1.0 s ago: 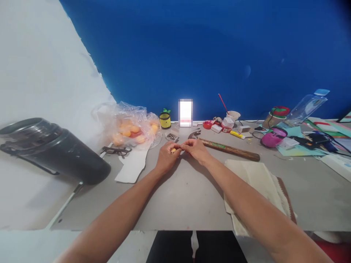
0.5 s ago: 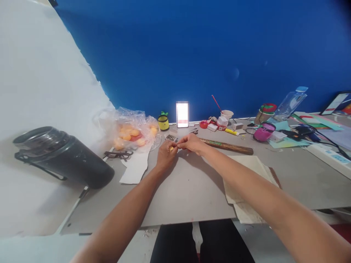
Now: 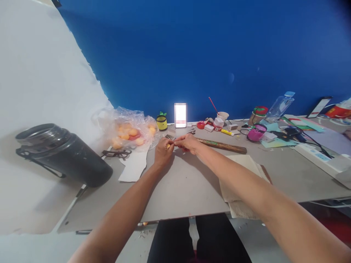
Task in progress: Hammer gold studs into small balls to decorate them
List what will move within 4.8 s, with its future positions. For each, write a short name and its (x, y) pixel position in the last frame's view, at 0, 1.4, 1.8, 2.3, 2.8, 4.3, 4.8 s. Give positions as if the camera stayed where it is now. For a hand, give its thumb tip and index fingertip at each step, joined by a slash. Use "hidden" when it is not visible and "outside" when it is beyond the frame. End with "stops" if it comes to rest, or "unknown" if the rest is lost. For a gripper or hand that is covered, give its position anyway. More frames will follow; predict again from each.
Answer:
left hand: (172, 144)/(173, 146) (178, 149)/(174, 142) (180, 149)/(177, 143) (180, 150)/(177, 143) (181, 149)/(177, 144) (181, 148)/(176, 143) (173, 145)/(174, 142)
right hand: (170, 144)/(174, 143) (179, 143)/(180, 144) (179, 144)/(180, 145) (178, 144)/(180, 145) (178, 145)/(180, 147) (176, 145)/(179, 146) (191, 143)/(195, 140)

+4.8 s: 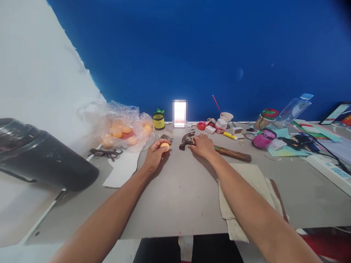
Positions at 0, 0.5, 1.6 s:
claw hammer with wooden handle: (214, 148) (208, 138) (198, 140)
right hand: (190, 145)/(194, 142) (186, 135)/(188, 131) (179, 139)/(177, 138)

